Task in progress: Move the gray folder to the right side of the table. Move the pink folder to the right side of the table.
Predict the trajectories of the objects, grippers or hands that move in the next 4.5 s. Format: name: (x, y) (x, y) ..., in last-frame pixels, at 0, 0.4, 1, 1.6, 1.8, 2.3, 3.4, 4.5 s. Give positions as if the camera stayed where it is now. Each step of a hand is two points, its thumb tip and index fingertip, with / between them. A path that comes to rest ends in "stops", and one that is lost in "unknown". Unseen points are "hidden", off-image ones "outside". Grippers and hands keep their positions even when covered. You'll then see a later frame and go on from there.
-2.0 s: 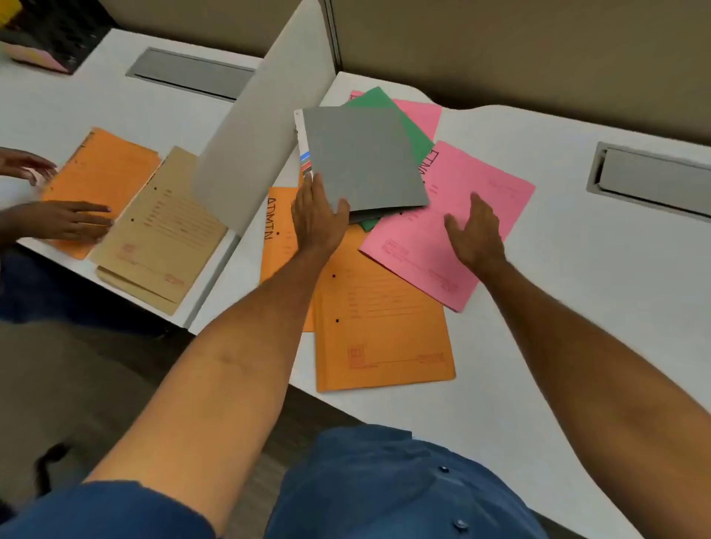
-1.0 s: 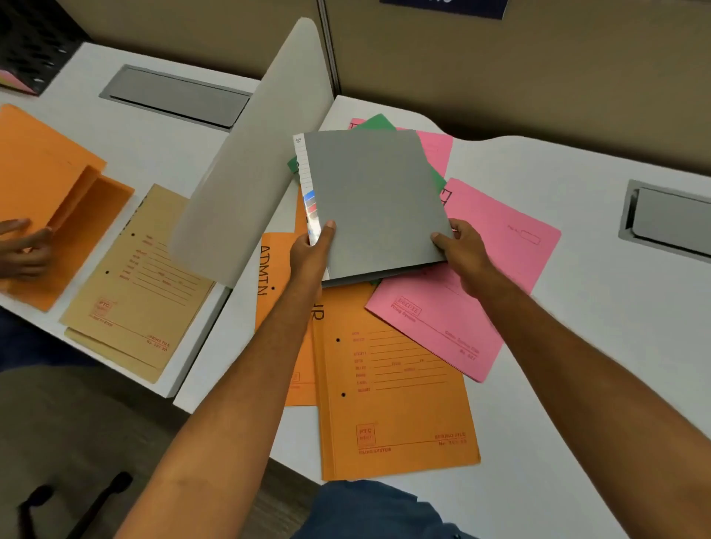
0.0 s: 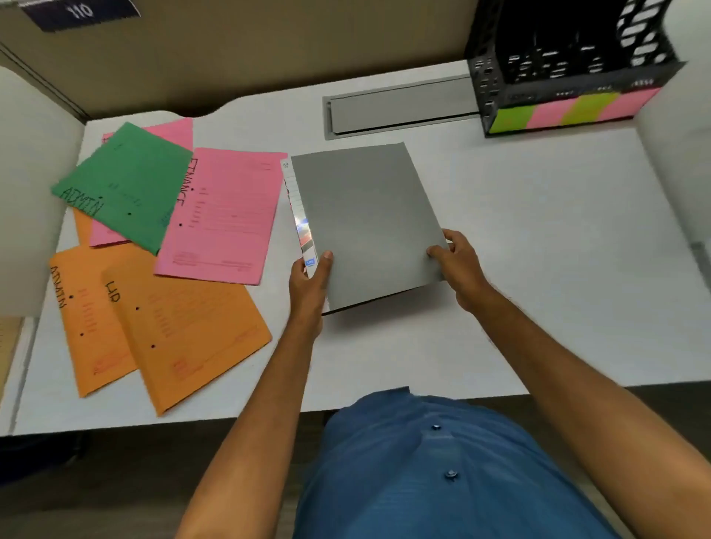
gray binder folder: (364, 223) (474, 234) (567, 249) (579, 254) (580, 254) (593, 250) stops
pink FINANCE folder: (222, 214) (222, 214) (222, 214) (222, 214) (222, 214) (222, 214) (222, 214) (251, 215)
left hand: (331, 255)/(323, 257) (444, 261)/(420, 255) (549, 271)/(519, 261) (567, 283)/(540, 271) (557, 283)/(529, 263) (395, 268)/(382, 258) (174, 215)/(161, 212) (181, 221)/(184, 217)
right hand: (432, 248)/(437, 234) (549, 269)/(551, 254) (655, 286)/(655, 274) (663, 293)/(681, 283) (660, 292)/(678, 280) (502, 252)/(511, 230) (244, 219)/(271, 193) (270, 224)/(279, 205)

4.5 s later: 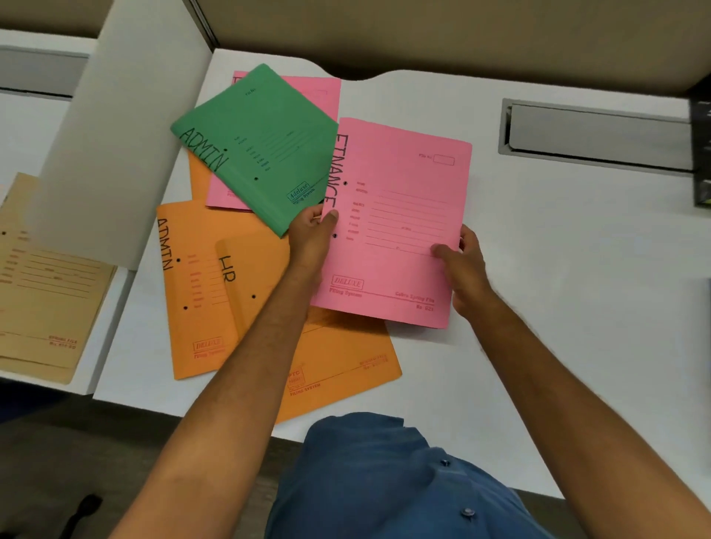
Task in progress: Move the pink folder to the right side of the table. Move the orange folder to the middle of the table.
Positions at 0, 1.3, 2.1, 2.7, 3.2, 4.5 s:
pink FINANCE folder: (394, 220) (612, 361) (612, 359) (604, 358) stops
dark orange HR folder: (317, 339) (317, 339) (317, 339) (317, 339) (317, 339) (370, 343)
left hand: (334, 215)/(338, 211) (548, 366)/(541, 342) (553, 364)/(540, 337) (457, 330)/(443, 307) (270, 314)/(240, 296) (317, 317)/(316, 303)
right hand: (434, 246)/(447, 225) (667, 392)/(689, 369) (651, 392)/(674, 373) (556, 354)/(580, 323) (371, 314)/(401, 278) (417, 324)/(438, 313)

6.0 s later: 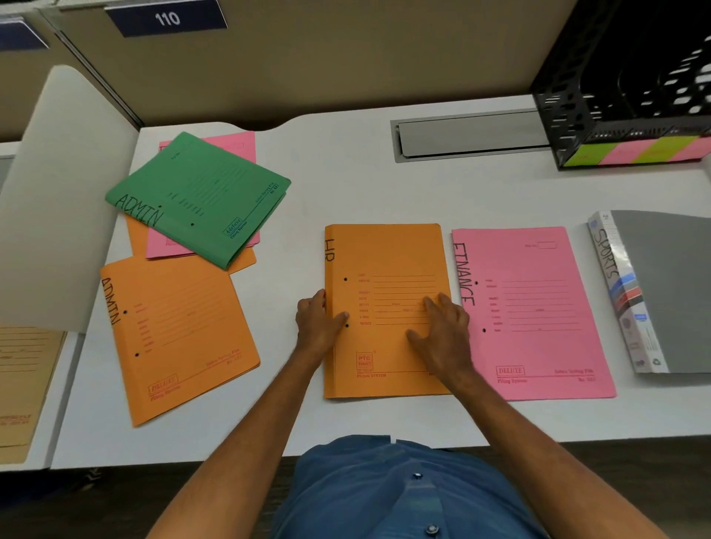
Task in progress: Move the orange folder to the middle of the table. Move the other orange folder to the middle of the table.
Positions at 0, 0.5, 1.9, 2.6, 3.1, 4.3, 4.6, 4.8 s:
orange ADMIN folder: (178, 331) (178, 331) (178, 331) (178, 331) (176, 325) (271, 344) (274, 335) (274, 330)
left hand: (348, 312)/(327, 294) (347, 316)/(325, 299) (247, 306)/(227, 292) (136, 287)/(123, 278) (122, 310)/(102, 300) (193, 319)/(188, 310) (190, 314)/(189, 298) (188, 309)/(188, 292)
right hand: (409, 331)/(430, 299) (408, 336)/(425, 302) (336, 297)/(350, 267) (214, 271)/(230, 243) (206, 323)/(228, 290) (276, 356)/(304, 319) (273, 343)/(301, 307) (270, 336)/(298, 300)

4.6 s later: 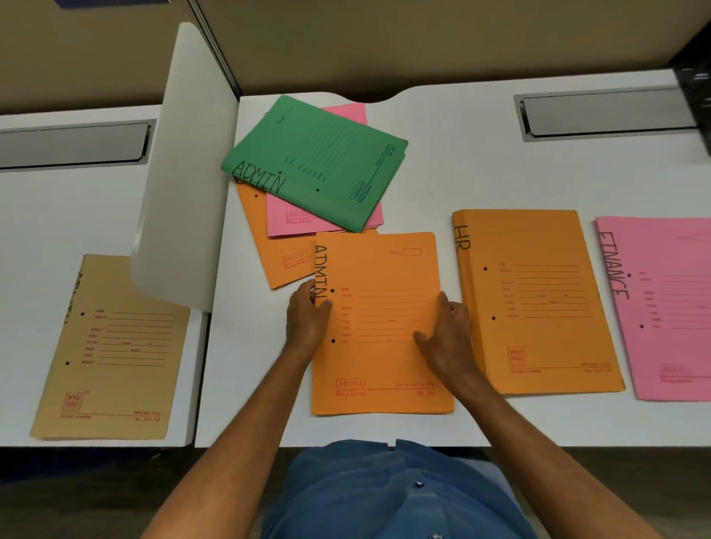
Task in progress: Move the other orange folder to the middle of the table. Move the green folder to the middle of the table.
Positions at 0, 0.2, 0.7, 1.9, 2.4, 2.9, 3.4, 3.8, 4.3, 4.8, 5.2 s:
orange ADMIN folder: (380, 320) (377, 314) (380, 314) (395, 359) (395, 359) (395, 359) (395, 359) (395, 359) hidden hidden hidden
green ADMIN folder: (317, 161) (317, 161) (317, 161) (317, 161) (312, 152) (330, 158) (371, 233) (376, 300) (380, 318) stops
left hand: (327, 297)/(322, 280) (324, 292)/(321, 273) (326, 290)/(312, 269) (301, 186)/(281, 187) (302, 181)/(296, 177) (308, 176)/(301, 166) (319, 257)/(313, 237) (317, 310)/(311, 284) (318, 324)/(321, 306) stops
right hand: (417, 330)/(444, 294) (413, 323)/(441, 287) (411, 317)/(436, 283) (371, 149)/(393, 129) (370, 152)/(393, 128) (383, 142)/(401, 139) (423, 237)/(433, 223) (430, 320)/(445, 294) (431, 341)/(441, 311) (429, 351)/(447, 315) (429, 345)/(450, 310)

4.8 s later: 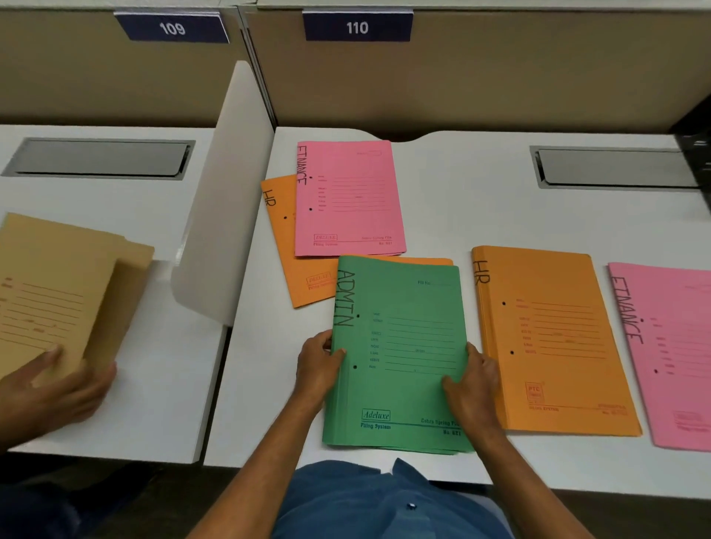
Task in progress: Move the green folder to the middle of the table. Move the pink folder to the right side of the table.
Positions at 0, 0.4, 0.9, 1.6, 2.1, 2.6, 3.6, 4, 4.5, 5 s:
pink FINANCE folder: (349, 197) (349, 197) (349, 197) (347, 197) (349, 182) (373, 143) (602, 256) (654, 322) (647, 347) (636, 350)
left hand: (341, 350)/(342, 333) (343, 346)/(343, 331) (326, 290)/(318, 279) (306, 206)/(287, 202) (307, 185)/(304, 176) (319, 172)/(314, 157) (585, 300)/(578, 267) (646, 351)/(638, 327) (654, 373)/(645, 355) (654, 377)/(647, 357)
right hand: (448, 381)/(466, 346) (448, 375)/(470, 341) (424, 309)/(444, 282) (382, 216)/(404, 202) (390, 213)/(406, 199) (423, 181)/(433, 173) outside outside outside outside

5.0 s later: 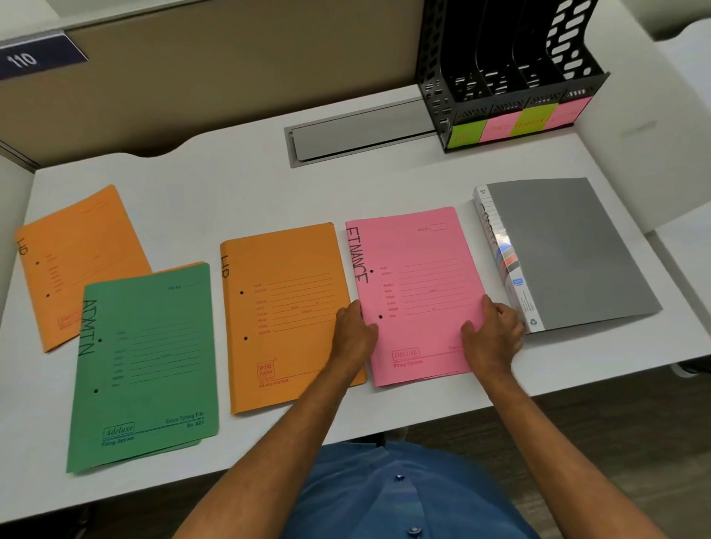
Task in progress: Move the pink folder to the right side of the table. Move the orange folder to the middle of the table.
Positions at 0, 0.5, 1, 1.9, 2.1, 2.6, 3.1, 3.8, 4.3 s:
pink FINANCE folder: (419, 295) (429, 275) stops
bright orange HR folder: (83, 261) (83, 261) (83, 261) (83, 261) (81, 261) (68, 228) outside (195, 226) (277, 307)
left hand: (371, 324)/(371, 307) (332, 296)/(323, 279) (163, 293)/(159, 280) (24, 306)/(18, 303) (28, 312)/(37, 303) (6, 280)/(1, 260) outside (137, 286)/(130, 261) (218, 350)/(216, 326)
right hand: (468, 323)/(485, 301) (410, 297)/(431, 276) (234, 271)/(252, 247) (116, 265)/(142, 246) (121, 263)/(136, 256) (125, 247)/(126, 235) (73, 186)/(88, 170) (259, 257)/(269, 236) (330, 332)/(340, 304)

